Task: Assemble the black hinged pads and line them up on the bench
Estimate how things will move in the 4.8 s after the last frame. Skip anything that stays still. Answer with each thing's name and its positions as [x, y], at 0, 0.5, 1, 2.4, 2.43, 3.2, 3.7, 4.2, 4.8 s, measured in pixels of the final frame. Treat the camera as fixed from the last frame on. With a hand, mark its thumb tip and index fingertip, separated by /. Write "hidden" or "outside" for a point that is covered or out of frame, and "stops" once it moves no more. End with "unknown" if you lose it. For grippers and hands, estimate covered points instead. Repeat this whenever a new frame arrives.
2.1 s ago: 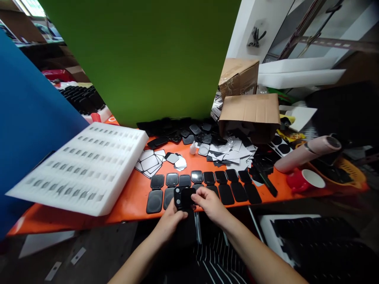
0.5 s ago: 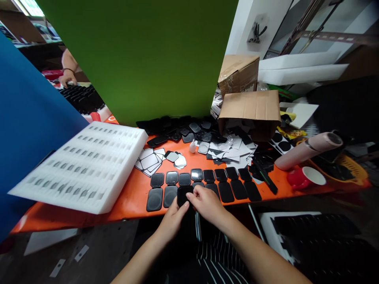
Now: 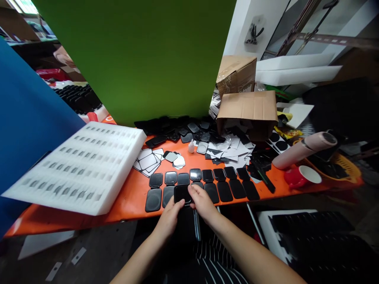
black hinged pad: [182, 196] [185, 198] [183, 205] [180, 230] [180, 230] [129, 202] [136, 196] stops
black square insert pad: [182, 194] [184, 196] [183, 204] [178, 215] [178, 215] [129, 192] hidden hidden hidden
black hinged pad: [155, 190] [155, 190] [155, 190] [155, 190] [155, 190] [153, 199] [150, 196] [151, 197] [152, 194]
black hinged pad: [170, 187] [170, 187] [170, 187] [170, 187] [170, 187] [170, 187] [170, 187] [170, 187] [168, 200]
left hand: [186, 199]/[187, 192] [186, 197]/[189, 192] [186, 208]/[192, 206] [187, 244]/[188, 221] [187, 244]/[189, 223] [133, 203]/[127, 192] [137, 202]/[135, 189] [136, 202]/[134, 189] [155, 207]/[158, 192]
right hand: [189, 187]/[187, 194] [188, 188]/[187, 195] [202, 193]/[188, 208] [206, 242]/[198, 236] [205, 242]/[197, 237] [152, 226]/[143, 205] [149, 185]/[153, 178] [154, 192]/[157, 179] [168, 190]/[167, 186]

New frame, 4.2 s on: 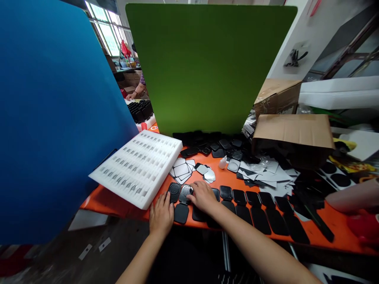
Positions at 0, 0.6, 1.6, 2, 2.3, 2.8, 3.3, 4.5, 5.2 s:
black hinged pad: [214, 210] [214, 210] [222, 212] [213, 207] [214, 205] stops
black hinged pad: [227, 201] [227, 201] [227, 201] [227, 201] [228, 204] [230, 212] [230, 208] stops
left hand: [171, 204]/[170, 192] [188, 215]/[192, 200] [200, 214]/[202, 199] [200, 214]/[202, 198] [214, 216]/[217, 201] unknown
right hand: [188, 199]/[191, 187] [204, 200]/[202, 196] [220, 213]/[214, 206] [212, 195]/[215, 186] [225, 236]/[222, 207] [225, 193]/[223, 191] [241, 225]/[239, 199] [245, 196]/[245, 188] [224, 229]/[222, 225]

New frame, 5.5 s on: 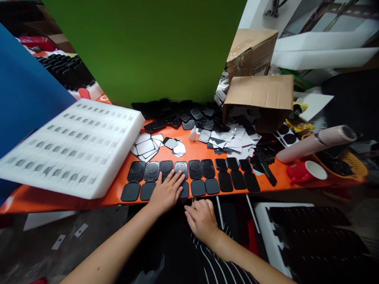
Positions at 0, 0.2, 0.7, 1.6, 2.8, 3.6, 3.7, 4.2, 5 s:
black hinged pad: [248, 173] [248, 173] [248, 173] [248, 173] [248, 173] [248, 170] [249, 172] [261, 170] [248, 170]
right hand: [189, 211]/[186, 205] [192, 207]/[188, 199] [191, 209]/[187, 199] [232, 197]/[222, 178] [248, 196]/[236, 179] [245, 164]/[245, 159] [248, 168]/[251, 164] [267, 170]/[264, 169] [251, 168]/[252, 161]

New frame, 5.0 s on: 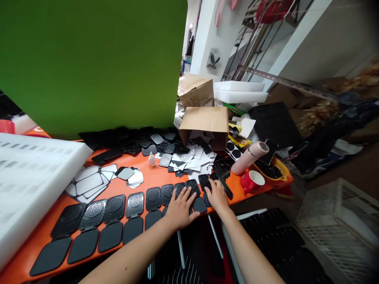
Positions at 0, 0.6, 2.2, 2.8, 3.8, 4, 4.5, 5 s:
small white glue bottle: [152, 159] [151, 161] [153, 182] [153, 181] [163, 187] [162, 186] [173, 179] [168, 179]
left hand: [200, 214]/[198, 194] [144, 249]/[152, 227] [158, 234]/[157, 209] [158, 234]/[157, 209] unknown
right hand: [208, 188]/[209, 180] [157, 155]/[145, 161] [150, 177]/[153, 179] [148, 178]/[152, 179] [158, 185]/[161, 186] [157, 187]/[161, 186] [172, 174]/[172, 176] [165, 176]/[167, 177]

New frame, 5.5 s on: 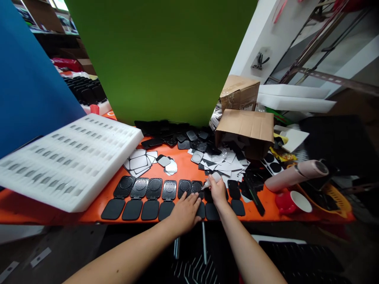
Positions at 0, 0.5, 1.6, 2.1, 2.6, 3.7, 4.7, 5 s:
small white glue bottle: [212, 180] [219, 180] [226, 184] [235, 183] [229, 176] [237, 183] [241, 174] [242, 175]
left hand: [202, 219]/[203, 200] [206, 218]/[207, 200] [214, 222]/[217, 202] [216, 224]/[218, 203] [230, 218]/[230, 202] [230, 218]/[231, 202] [242, 216]/[242, 199] [242, 216]/[241, 200]
right hand: [211, 176]/[210, 177] [220, 174]/[217, 176] [226, 178]/[224, 178] [237, 177]/[232, 177] [229, 173]/[228, 174] [237, 179]/[236, 179] [240, 171]/[240, 172] [241, 171]/[240, 172]

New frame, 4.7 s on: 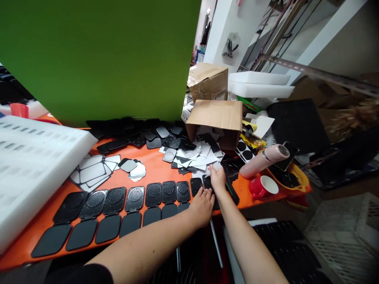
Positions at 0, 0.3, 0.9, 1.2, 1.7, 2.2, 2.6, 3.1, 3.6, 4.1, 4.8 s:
small white glue bottle: [214, 169] [215, 169] [225, 173] [224, 174] [223, 182] [142, 180] [135, 180] [141, 179] [135, 179] [146, 186] [123, 187]
left hand: [216, 212]/[216, 194] [216, 212]/[216, 195] [216, 212]/[216, 195] [216, 212]/[216, 195] [212, 222]/[211, 204] [122, 238]/[132, 219] [126, 242]/[133, 215] [127, 240]/[132, 214] unknown
right hand: [213, 166]/[213, 166] [214, 165]/[213, 166] [224, 168]/[222, 170] [220, 171]/[222, 172] [224, 177]/[221, 177] [138, 177]/[141, 182] [131, 177]/[136, 182] [136, 175]/[140, 180] [129, 177]/[135, 181] [139, 185]/[145, 191] [114, 187]/[122, 190]

